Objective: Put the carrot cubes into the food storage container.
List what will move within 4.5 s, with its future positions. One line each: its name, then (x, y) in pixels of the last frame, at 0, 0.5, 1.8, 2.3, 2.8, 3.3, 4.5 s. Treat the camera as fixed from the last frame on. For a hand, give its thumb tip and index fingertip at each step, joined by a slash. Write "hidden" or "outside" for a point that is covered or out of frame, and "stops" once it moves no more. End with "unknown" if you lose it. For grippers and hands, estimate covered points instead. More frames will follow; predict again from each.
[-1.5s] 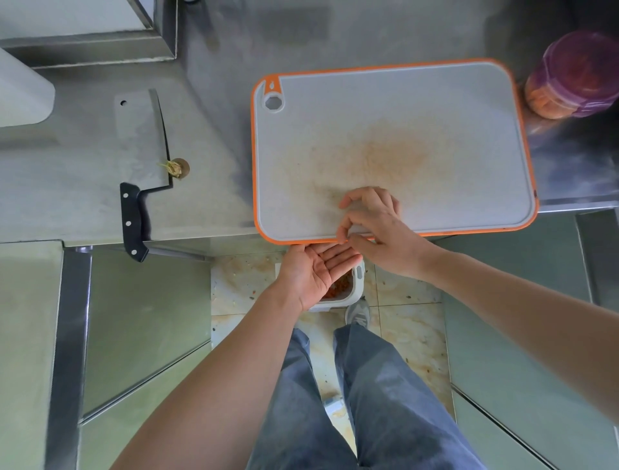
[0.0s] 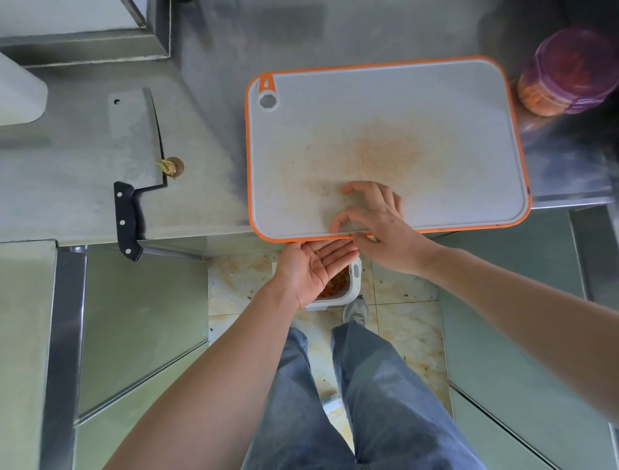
carrot top with green stub: (172, 167) (172, 167) (172, 167) (172, 167) (172, 167) (172, 167) (175, 184)
left hand: (317, 228)/(351, 236) (316, 229)/(348, 237) (319, 229)/(354, 238) (323, 228)/(359, 239) (323, 228)/(357, 238) (324, 227)/(361, 237) (214, 248)/(245, 246)
right hand: (363, 231)/(334, 230) (352, 232)/(334, 217) (362, 228)/(358, 227) (371, 238)/(358, 243) (376, 234)/(353, 229) (374, 239)/(354, 230) (183, 187)/(179, 181)

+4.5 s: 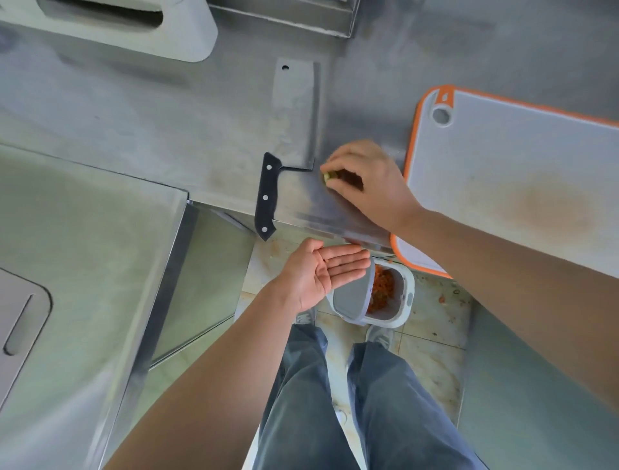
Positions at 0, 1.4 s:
left hand: (327, 247)/(361, 256) (430, 301)/(428, 270)
right hand: (331, 179)/(326, 171) (509, 257)/(496, 227)

